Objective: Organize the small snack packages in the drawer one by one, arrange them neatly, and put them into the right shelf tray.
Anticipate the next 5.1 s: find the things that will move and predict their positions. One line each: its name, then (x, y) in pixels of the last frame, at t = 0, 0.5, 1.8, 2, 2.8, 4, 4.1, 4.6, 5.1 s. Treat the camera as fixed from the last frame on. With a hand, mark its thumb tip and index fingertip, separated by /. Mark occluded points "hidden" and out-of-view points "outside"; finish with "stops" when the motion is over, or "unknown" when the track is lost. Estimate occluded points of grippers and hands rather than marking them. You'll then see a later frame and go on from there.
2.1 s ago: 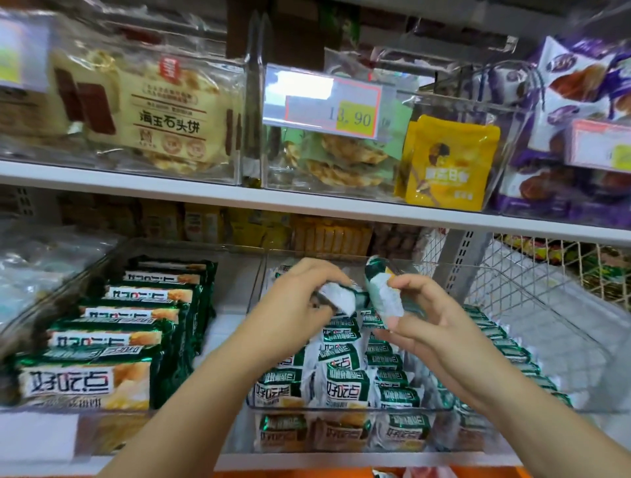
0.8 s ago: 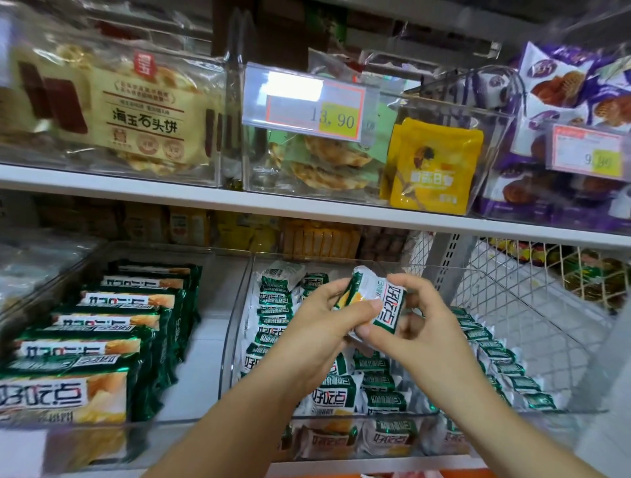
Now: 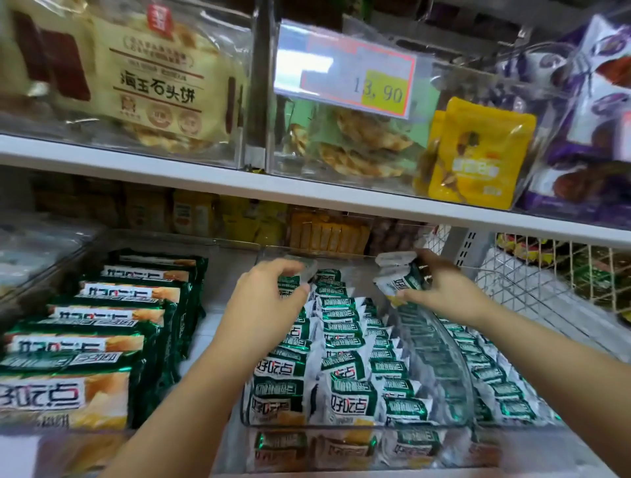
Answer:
small green-white snack packet: (396, 261) (366, 276) hidden hidden hidden hidden hidden hidden hidden
small green-white snack packet: (399, 286) (373, 299) hidden hidden hidden hidden hidden hidden hidden
small green-white snack packet: (296, 279) (281, 273) (342, 288) (378, 283) (375, 311) stops
left hand: (308, 275)/(307, 256) (286, 265)/(284, 248) (347, 278)/(344, 241) (337, 273)/(341, 246) (308, 280)/(316, 264) (306, 448)/(323, 438) outside outside outside
right hand: (392, 293)/(402, 254) (371, 292)/(362, 262) (338, 282)/(336, 260) (372, 291)/(371, 267) (373, 315)/(366, 294) outside outside outside outside

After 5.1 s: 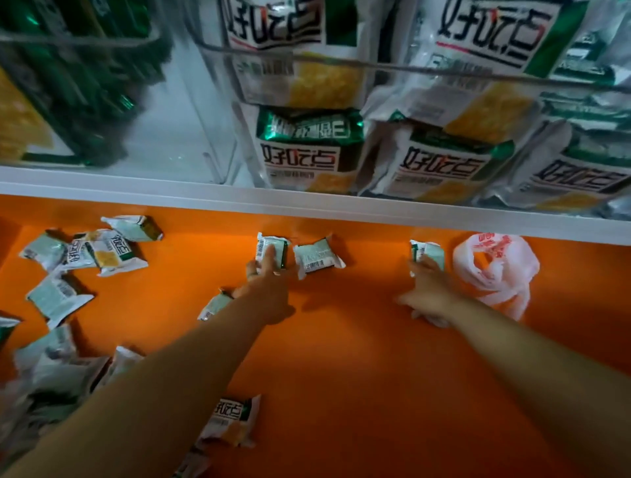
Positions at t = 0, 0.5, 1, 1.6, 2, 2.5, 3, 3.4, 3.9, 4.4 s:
small green-white snack packet: (272, 250) (308, 293) (308, 293) (321, 316) (317, 325) (342, 321) hidden hidden hidden hidden
small green-white snack packet: (217, 306) (239, 330) (291, 333) (309, 354) (308, 362) (330, 412) hidden hidden hidden hidden
small green-white snack packet: (317, 257) (345, 271) (335, 276) (345, 296) (357, 307) (390, 292) hidden hidden outside outside
small green-white snack packet: (427, 255) (374, 277) hidden hidden hidden hidden hidden hidden outside hidden
small green-white snack packet: (434, 317) (368, 324) (363, 334) (356, 349) (362, 333) (412, 346) hidden hidden outside outside
left hand: (295, 307)/(297, 260) (244, 341)/(260, 273) (294, 334)/(320, 269) (316, 351)/(328, 295) (315, 361)/(326, 303) (355, 375)/(358, 278) unknown
right hand: (395, 297)/(404, 253) (366, 303)/(360, 244) (365, 336)/(336, 266) (352, 351)/(332, 287) (348, 331)/(347, 291) (384, 361)/(377, 275) unknown

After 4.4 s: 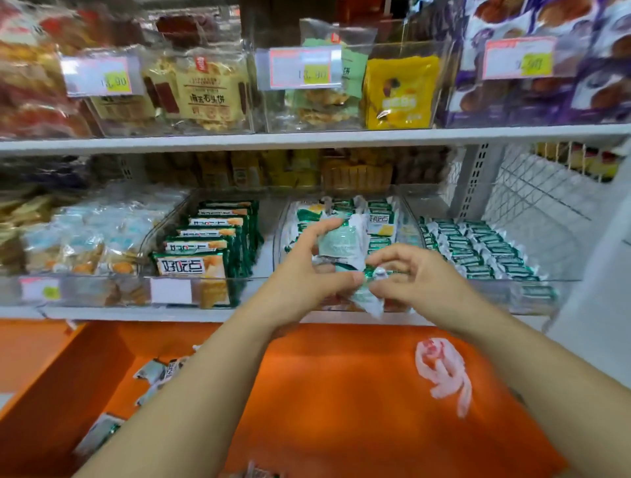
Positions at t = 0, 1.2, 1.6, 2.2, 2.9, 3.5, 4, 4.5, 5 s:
small green-white snack packet: (343, 239) (332, 276) (342, 283) (350, 295) (387, 209) (383, 213) (387, 223) (395, 219) hidden
small green-white snack packet: (363, 294) (365, 294) (371, 303) (371, 309) (402, 208) (393, 216) (387, 232) (395, 229) hidden
small green-white snack packet: hidden (342, 228) (342, 228) (342, 228) (342, 228) (342, 228) (346, 229) (349, 230) (422, 207)
left hand: (363, 273)/(349, 219) (348, 284)/(350, 290) (348, 278)/(363, 287) (382, 307)/(356, 291) (394, 222)/(382, 190) (379, 222)/(378, 194) (385, 230)/(390, 211) (354, 230)/(347, 209) (419, 225)/(427, 177)
right hand: (363, 287)/(363, 265) (363, 301)/(366, 258) (368, 289)/(372, 293) (376, 286)/(369, 309) (423, 239)/(414, 225) (422, 230)/(411, 219) (421, 225)/(411, 217) (416, 225)/(411, 215) (422, 190)/(395, 201)

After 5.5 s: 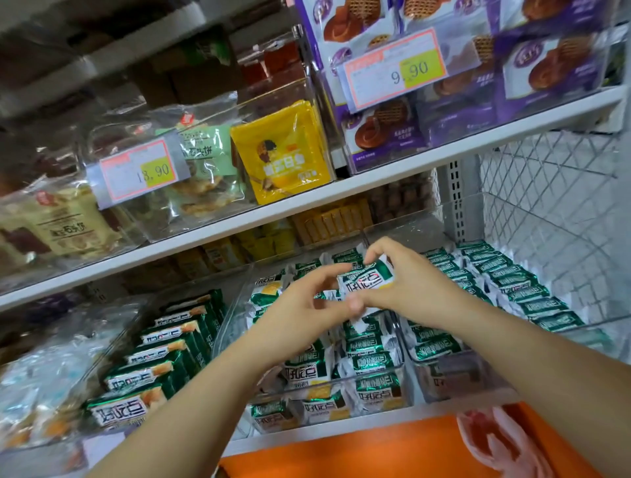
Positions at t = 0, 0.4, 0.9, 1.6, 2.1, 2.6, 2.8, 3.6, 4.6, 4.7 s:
small green-white snack packet: (366, 282) (339, 281) (357, 306) (354, 309) (354, 309) (354, 309) (354, 309) hidden hidden hidden
small green-white snack packet: (251, 359) (251, 359) (251, 359) (242, 383) (256, 315) (282, 290) (290, 295) (279, 290) (365, 319) (368, 329)
left hand: (369, 301)/(363, 265) (346, 294)/(334, 273) (348, 306)/(349, 287) (267, 372)/(272, 329) (268, 291)/(253, 287) (276, 273)/(270, 272) (286, 273)/(280, 267) (290, 300)/(283, 270) (368, 326)/(373, 291) (360, 331)/(375, 298)
right hand: (340, 295)/(359, 263) (374, 282)/(368, 268) (375, 283)/(369, 272) (364, 309)/(360, 295) (362, 311)/(358, 294) (360, 302)/(357, 288) (359, 299)/(356, 285) (308, 312)/(283, 289) (378, 310)/(376, 272) (377, 310)/(377, 272)

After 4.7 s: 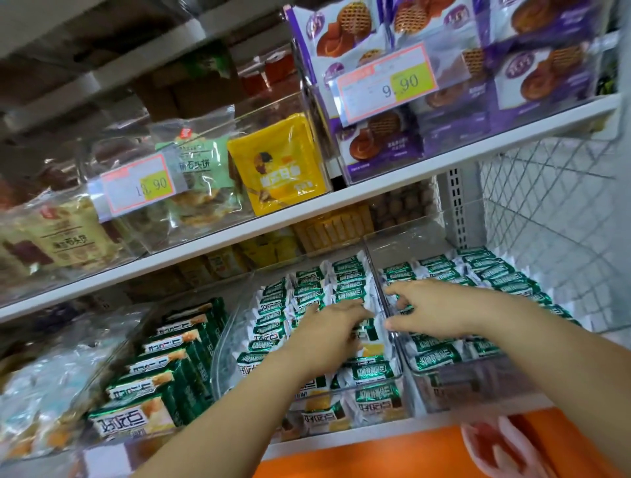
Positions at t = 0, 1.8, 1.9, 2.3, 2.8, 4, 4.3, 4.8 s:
small green-white snack packet: hidden outside outside outside outside (298, 407) (355, 344) (361, 355)
bunch of green-white snack packets: hidden outside outside outside outside (363, 364) (432, 314) (457, 307)
right hand: (375, 319)/(376, 280) outside outside outside outside (374, 358)/(400, 366) (431, 310)/(448, 313) (455, 306)/(473, 309)

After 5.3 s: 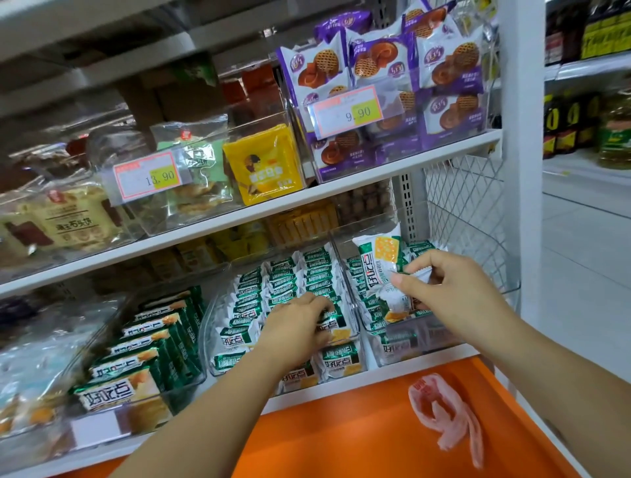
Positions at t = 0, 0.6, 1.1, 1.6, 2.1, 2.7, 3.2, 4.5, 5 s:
small green-white snack packet: (333, 320) (276, 292) stops
small green-white snack packet: hidden (329, 328) (331, 328) (329, 319) (308, 285) (333, 324) stops
bunch of green-white snack packets: (386, 271) (386, 272) (382, 274) (386, 270) (385, 271) (376, 274) (363, 284) (363, 285) (357, 287)
left hand: (332, 327)/(332, 299) (277, 291)/(260, 275) (326, 332)/(324, 315) (312, 303)/(314, 313) (308, 288)/(283, 242) (334, 320)/(336, 302) (285, 348)/(295, 315) (289, 345)/(295, 303) (289, 334)/(292, 296)
right hand: (388, 274)/(399, 276) (386, 275)/(399, 276) (383, 275)/(395, 275) (388, 272)/(399, 273) (385, 271)/(398, 273) (378, 276)/(390, 278) (365, 284)/(379, 284) (366, 286)/(379, 286) (363, 288)/(375, 289)

